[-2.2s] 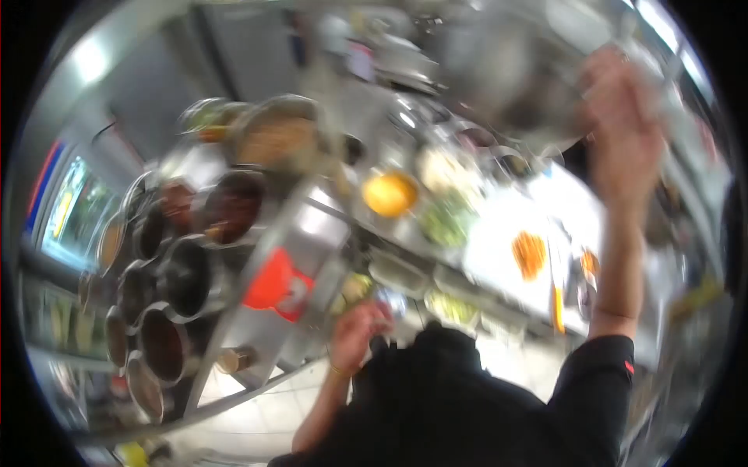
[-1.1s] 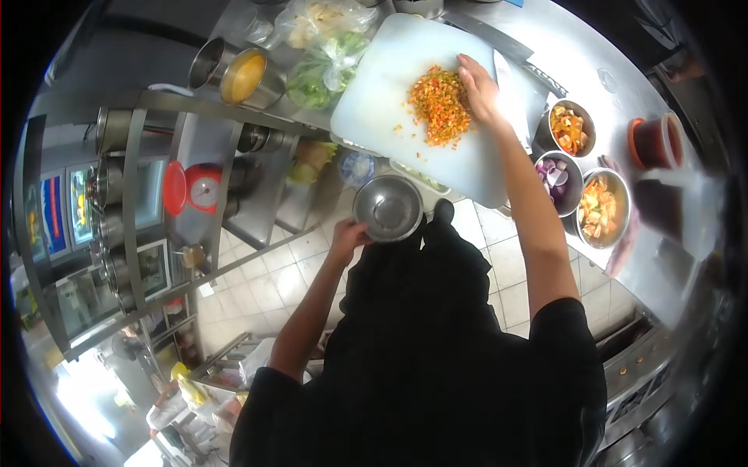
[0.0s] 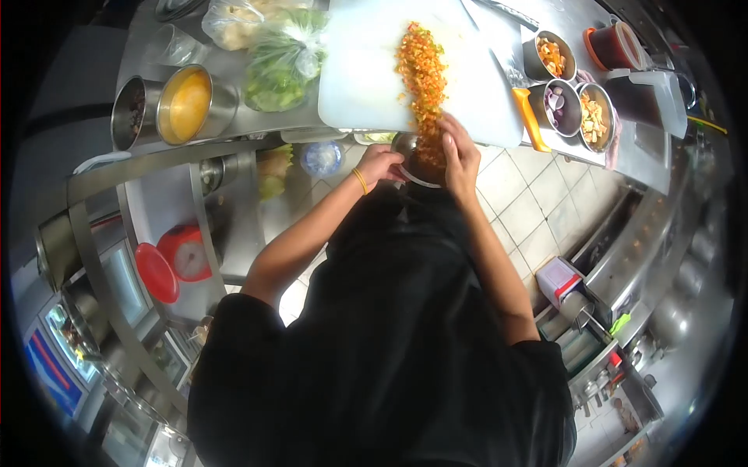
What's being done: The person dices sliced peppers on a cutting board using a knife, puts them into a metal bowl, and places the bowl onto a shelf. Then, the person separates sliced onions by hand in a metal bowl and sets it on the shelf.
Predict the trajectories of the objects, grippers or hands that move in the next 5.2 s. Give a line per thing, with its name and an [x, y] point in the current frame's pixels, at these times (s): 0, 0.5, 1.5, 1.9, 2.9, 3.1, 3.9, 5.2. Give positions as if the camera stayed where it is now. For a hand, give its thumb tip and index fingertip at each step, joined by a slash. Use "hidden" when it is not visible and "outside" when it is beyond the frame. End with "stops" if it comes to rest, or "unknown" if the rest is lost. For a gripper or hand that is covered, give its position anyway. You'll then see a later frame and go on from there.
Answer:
shallow metal bowl: [421, 158] [426, 165] [412, 163] [395, 163] [367, 165] [369, 167] [329, 222] [146, 355]
diced peppers: [423, 88] [418, 79] [401, 147] [390, 162] [362, 163] [362, 164] [327, 228] [148, 338]
left hand: [403, 157]/[407, 159] [397, 167]/[400, 169] [384, 165]/[385, 166] [367, 167]/[370, 168] [341, 172]/[344, 172] [341, 178]/[344, 178] [320, 259]/[319, 250] [198, 420]/[194, 408]
right hand: [446, 135]/[440, 121] [459, 111]/[454, 87] [408, 118]/[402, 113] [437, 104]/[432, 87] [373, 152]/[367, 119] [407, 139]/[410, 105] [452, 177]/[454, 148] [213, 351]/[178, 360]

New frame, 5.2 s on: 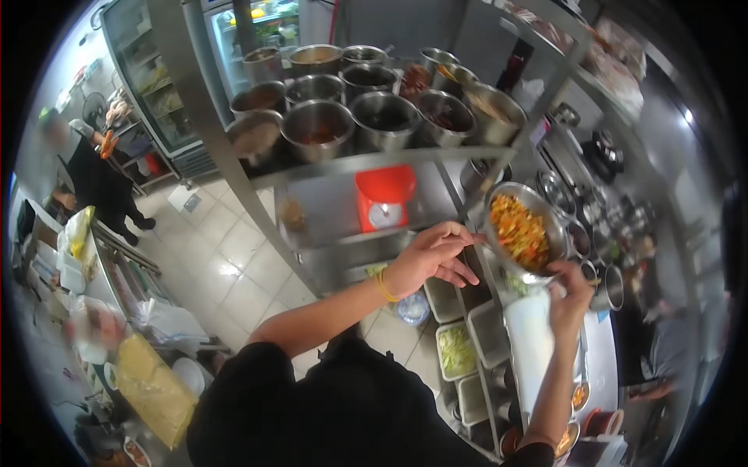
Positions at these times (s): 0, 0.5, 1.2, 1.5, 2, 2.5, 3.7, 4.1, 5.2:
shallow metal bowl: [525, 231] [448, 40] [440, 50] stops
diced peppers: [519, 231] [447, 37] hidden hidden hidden hidden hidden hidden hidden
metal bowl of red onion: [560, 414] [560, 414] [560, 414] [560, 414] [560, 414] [562, 414] [533, 363] [533, 358] [548, 352]
small metal bowl of orange vegetable chunks: [578, 393] [578, 393] [578, 393] [578, 393] [578, 393] [578, 393] [578, 393] [578, 393] [581, 155]
red onion slices: [560, 412] [560, 412] [560, 412] [560, 412] [560, 412] [568, 411] [560, 358] [575, 362] [577, 309]
left hand: [459, 245]/[467, 244] [343, 287]/[353, 288] [317, 294]/[319, 297] [327, 279]/[323, 281] [385, 334]/[378, 333] [396, 346]/[391, 345] [537, 364]/[539, 365] [539, 363]/[541, 364] [475, 289]/[472, 283]
right hand: [548, 287]/[551, 268] [455, 44]/[467, 46] [471, 273]/[477, 263] [435, 403]/[417, 410] [416, 458]/[401, 453] [557, 423]/[563, 418] [559, 387]/[560, 384] [565, 408]/[573, 406] [599, 191]/[606, 186]

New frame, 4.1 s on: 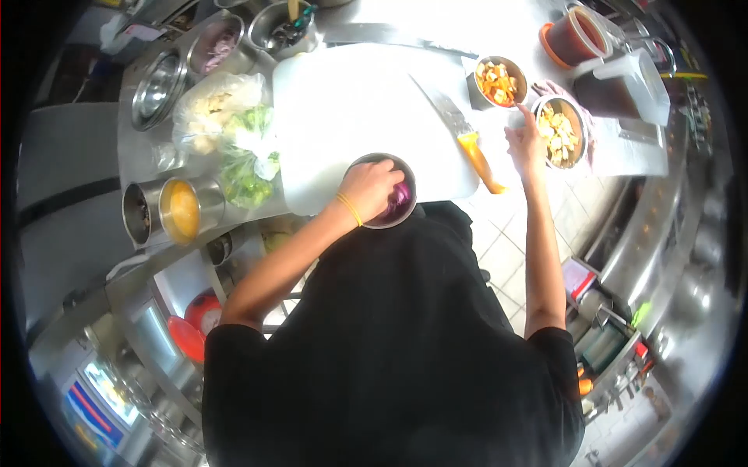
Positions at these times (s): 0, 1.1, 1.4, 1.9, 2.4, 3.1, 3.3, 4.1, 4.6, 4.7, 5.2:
metal bowl of red onion: [381, 190] [377, 170] stops
small metal bowl of orange vegetable chunks: [497, 83] [118, 428] [97, 403] [109, 375] [117, 424] hidden hidden hidden hidden hidden hidden
red onion slices: [397, 195] [248, 458] hidden hidden hidden [403, 191] [416, 171] [369, 178] [350, 169] [349, 167] [356, 165]
left hand: [389, 192]/[395, 186] [259, 317]/[254, 315] [254, 369]/[251, 369] [261, 370]/[258, 369] [242, 335]/[235, 330] [378, 176]/[384, 152] [378, 180]/[384, 146] [369, 174]/[369, 154] [382, 171]/[384, 154] [381, 168]/[383, 151] [371, 173]/[366, 167]
right hand: [507, 131]/[515, 112] [122, 425]/[109, 418] [98, 394]/[89, 388] [108, 364]/[101, 360] [92, 400]/[87, 400] [472, 199]/[467, 191] [480, 180]/[476, 172] [388, 167]/[383, 161] [394, 157]/[389, 154] [391, 154]/[388, 153] [395, 153]/[395, 153]

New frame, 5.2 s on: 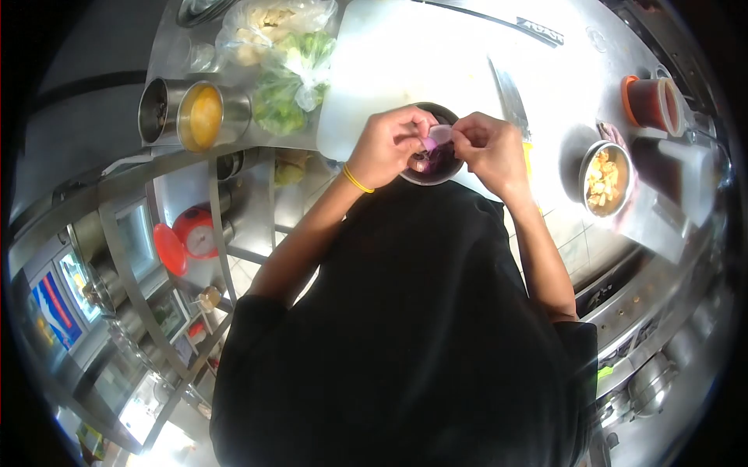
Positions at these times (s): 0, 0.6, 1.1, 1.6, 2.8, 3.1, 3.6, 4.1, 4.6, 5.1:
red onion slices: [436, 138] [425, 123] [420, 126] [425, 119] [418, 136] [423, 144] [418, 149] [421, 140] [425, 130] [431, 138]
left hand: [424, 144]/[423, 137] [388, 122]/[399, 99] [396, 127]/[404, 107] [396, 126]/[404, 103] [407, 142]/[411, 121] [413, 148]/[419, 132] [406, 146]/[418, 138] [402, 149]/[415, 142] [417, 166]/[418, 162] [419, 148]/[434, 134]
right hand: [457, 134]/[456, 134] [420, 162]/[420, 160] [430, 159]/[430, 153] [408, 154]/[417, 154] [423, 146]/[426, 136] [424, 149]/[422, 156] [426, 157]/[425, 158] [459, 150]/[463, 140] [453, 157]/[452, 144] [454, 155]/[458, 143]

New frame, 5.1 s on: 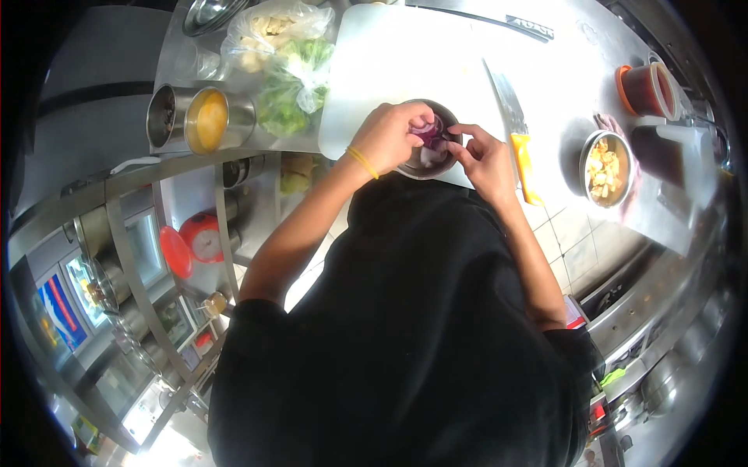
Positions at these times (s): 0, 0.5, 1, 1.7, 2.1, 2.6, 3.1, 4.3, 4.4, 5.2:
red onion slices: [427, 131] [424, 129] [431, 133] [419, 135] [428, 132] [444, 136] [428, 127] [434, 141] [437, 141] [427, 135]
left hand: [415, 141]/[429, 127] [425, 144]/[430, 121] [427, 139]/[430, 127] [416, 136]/[421, 121] [428, 158]/[433, 155] [433, 135]/[437, 135] [407, 127]/[418, 117] [427, 143]/[435, 114] [436, 145]/[440, 117] [411, 140]/[434, 125]
right hand: [450, 147]/[453, 135] [430, 139]/[430, 133] [440, 139]/[432, 131] [451, 127]/[448, 110] [471, 142]/[469, 128] [440, 143]/[443, 130] [444, 118]/[434, 129] [458, 148]/[471, 123] [448, 153]/[465, 128] [445, 146]/[449, 132]

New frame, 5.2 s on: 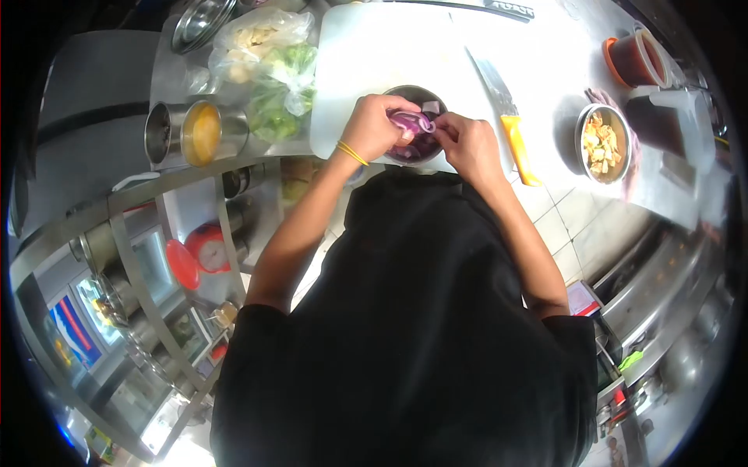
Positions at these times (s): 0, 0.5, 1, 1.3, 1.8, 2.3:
metal bowl of red onion: [411, 124] [411, 124] [411, 124] [411, 124] [411, 124] [339, 142]
red onion slices: [413, 124] [409, 115] [411, 117] [411, 117] [412, 136] [351, 144]
left hand: [398, 130]/[419, 113] [411, 122]/[419, 103] [403, 122]/[424, 109] [403, 123]/[425, 109] [396, 124]/[416, 114] [279, 206]/[281, 190]
right hand: [432, 133]/[435, 119] [422, 118]/[424, 109] [427, 115]/[427, 115] [426, 114]/[425, 115] [452, 147]/[434, 124] [420, 166]/[389, 167]

